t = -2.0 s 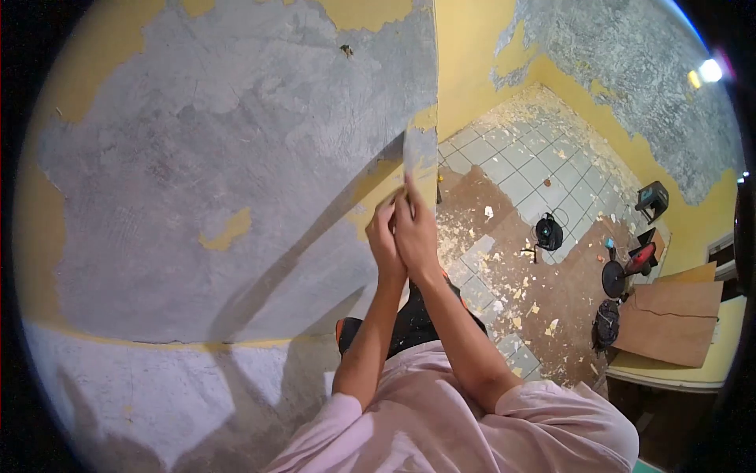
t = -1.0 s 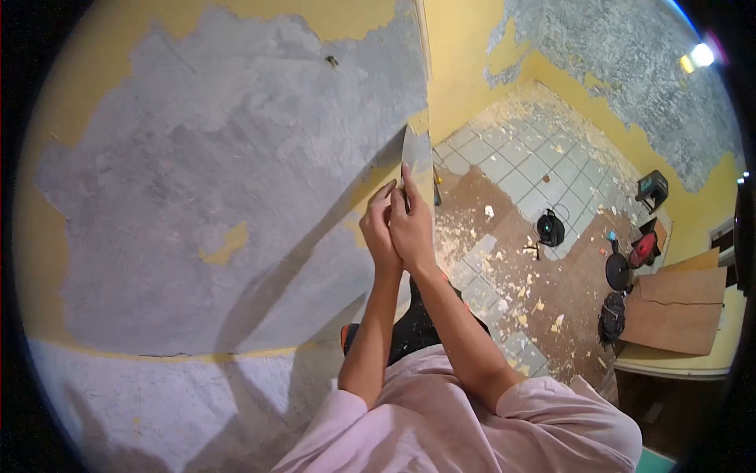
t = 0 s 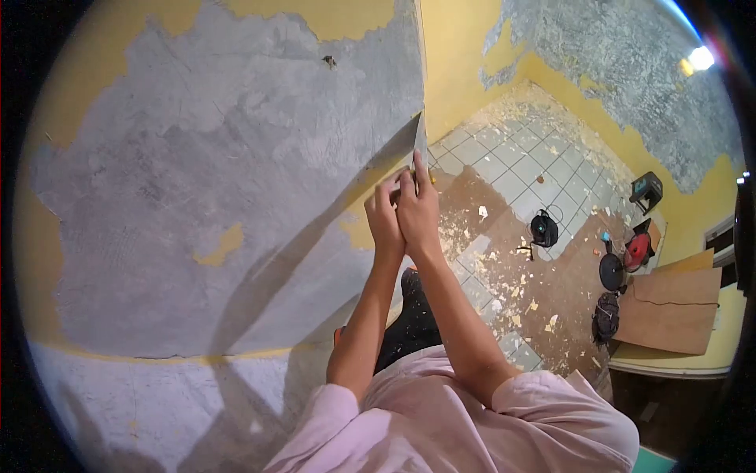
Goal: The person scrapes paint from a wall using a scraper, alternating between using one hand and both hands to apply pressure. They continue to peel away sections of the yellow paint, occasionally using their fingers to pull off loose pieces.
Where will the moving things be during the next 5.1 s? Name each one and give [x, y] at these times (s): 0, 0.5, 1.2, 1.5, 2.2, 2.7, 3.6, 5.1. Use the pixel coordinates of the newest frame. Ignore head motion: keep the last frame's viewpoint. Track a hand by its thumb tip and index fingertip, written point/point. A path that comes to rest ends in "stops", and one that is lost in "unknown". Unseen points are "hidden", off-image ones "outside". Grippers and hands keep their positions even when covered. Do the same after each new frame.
metal paint scraper with black handle: [417, 158] [427, 153] [419, 155] [415, 202] [380, 226] [354, 322] [406, 234] [372, 230]
left hand: [391, 184]/[405, 174] [406, 177]/[420, 169] [387, 179]/[399, 160] [403, 234]/[409, 213] [362, 251]/[375, 239] [363, 325]/[356, 311] [420, 287]/[384, 255] [359, 256]/[369, 237]
right hand: [406, 174]/[411, 155] [421, 170]/[425, 155] [407, 170]/[412, 153] [412, 220]/[416, 200] [376, 245]/[381, 225] [369, 337]/[362, 312] [410, 247]/[410, 232] [366, 245]/[371, 224]

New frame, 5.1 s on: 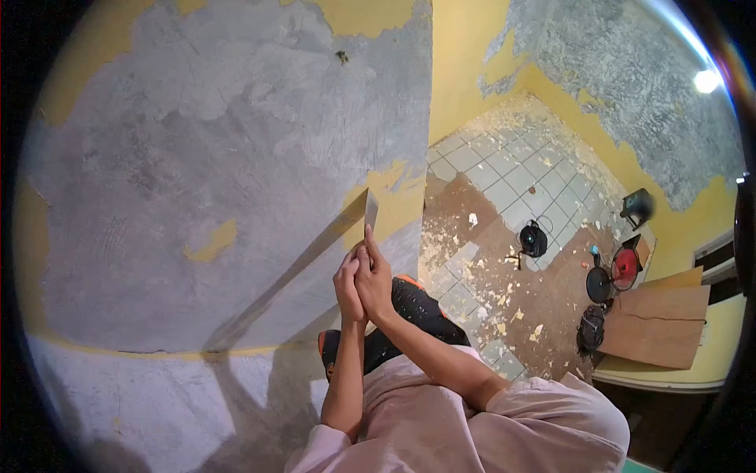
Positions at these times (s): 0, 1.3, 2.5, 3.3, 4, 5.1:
metal paint scraper with black handle: [369, 233] [357, 243] [337, 271] [341, 257] [352, 256] [347, 260]
left hand: [354, 259]/[365, 241] [340, 270]/[350, 256] [316, 292]/[333, 278] [326, 280]/[339, 271] [327, 275]/[341, 265] [330, 285]/[343, 275]
right hand: [361, 249]/[367, 227] [350, 259]/[354, 238] [331, 284]/[336, 262] [337, 272]/[342, 252] [346, 268]/[353, 246] [342, 273]/[349, 253]

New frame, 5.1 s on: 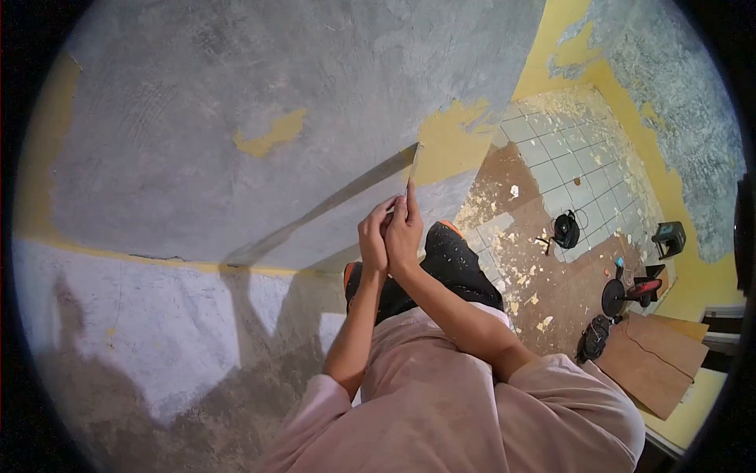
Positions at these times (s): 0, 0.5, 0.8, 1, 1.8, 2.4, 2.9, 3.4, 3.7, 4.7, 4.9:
metal paint scraper with black handle: [409, 187] [400, 206] [379, 209] [384, 192] [380, 198] [397, 192] [407, 213] [410, 198] [411, 187] [520, 221] [472, 150]
left hand: [386, 210]/[400, 203] [378, 232]/[391, 219] [347, 233]/[362, 222] [347, 213]/[363, 205] [351, 222]/[364, 213] [367, 216]/[383, 206] [383, 252]/[392, 230] [379, 235]/[394, 214] [384, 216]/[398, 202] [439, 252]/[430, 225] [470, 177]/[457, 150]
right hand: [402, 199]/[411, 181] [395, 217]/[402, 197] [369, 221]/[378, 203] [373, 204]/[383, 188] [373, 211]/[381, 192] [389, 205]/[396, 184] [402, 234]/[407, 210] [401, 216]/[408, 195] [403, 205]/[410, 185] [531, 209]/[529, 200] [461, 160]/[464, 146]

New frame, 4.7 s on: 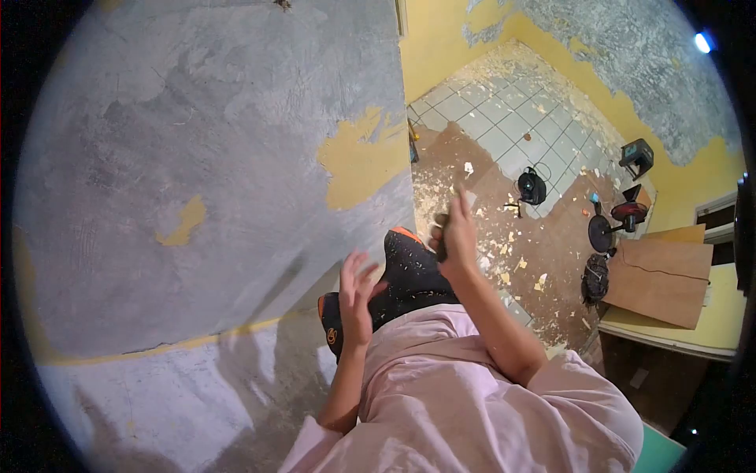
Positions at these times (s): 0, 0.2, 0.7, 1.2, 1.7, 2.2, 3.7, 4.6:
metal paint scraper with black handle: [450, 213] [370, 165] [374, 167] [389, 141] [376, 142] [376, 165] [389, 164] [394, 150]
left hand: [367, 277]/[357, 251] [368, 197]/[354, 172] [375, 194]/[376, 175] [369, 173]/[379, 158] [363, 180]/[372, 163] [372, 192]/[375, 174] [388, 193]/[386, 179] [386, 177]/[392, 164]
right hand: [456, 198]/[455, 188] [365, 178]/[367, 161] [369, 184]/[373, 161] [379, 158]/[383, 140] [369, 164]/[375, 141] [373, 177]/[376, 156] [389, 180]/[392, 158] [391, 165]/[395, 143]

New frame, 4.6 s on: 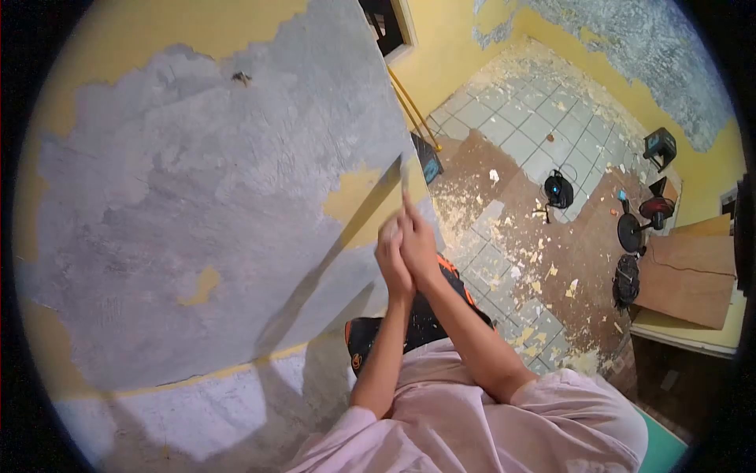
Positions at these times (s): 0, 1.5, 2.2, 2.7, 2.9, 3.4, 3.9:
metal paint scraper with black handle: [404, 194] [402, 200] [408, 203] [407, 207] [412, 199] [419, 187] [394, 233]
left hand: [397, 224]/[403, 208] [395, 228]/[396, 210] [410, 221]/[412, 207] [408, 228]/[407, 209] [407, 227]/[405, 210] [415, 214]/[415, 200] [386, 276]/[394, 253]
right hand: [402, 210]/[405, 185] [400, 211]/[402, 192] [407, 222]/[409, 202] [410, 217]/[412, 199] [407, 213]/[408, 197] [417, 208]/[417, 191] [395, 256]/[395, 234]

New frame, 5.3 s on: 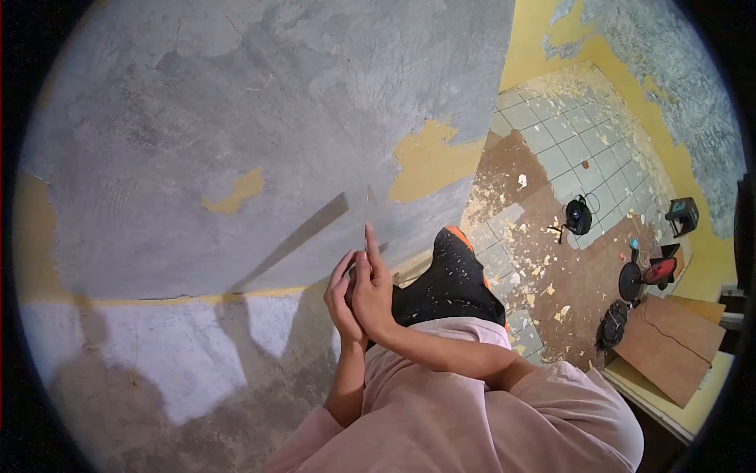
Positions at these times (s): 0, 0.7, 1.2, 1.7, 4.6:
metal paint scraper with black handle: [367, 232] [394, 209] [348, 294] [487, 264] [447, 141]
left hand: [340, 276]/[352, 253] [367, 256]/[374, 232] [350, 294]/[361, 283] [466, 261]/[486, 258] [352, 143]/[351, 143]
right hand: [361, 257]/[367, 230] [388, 233]/[395, 207] [366, 319]/[350, 274] [461, 272]/[461, 260] [471, 166]/[476, 164]

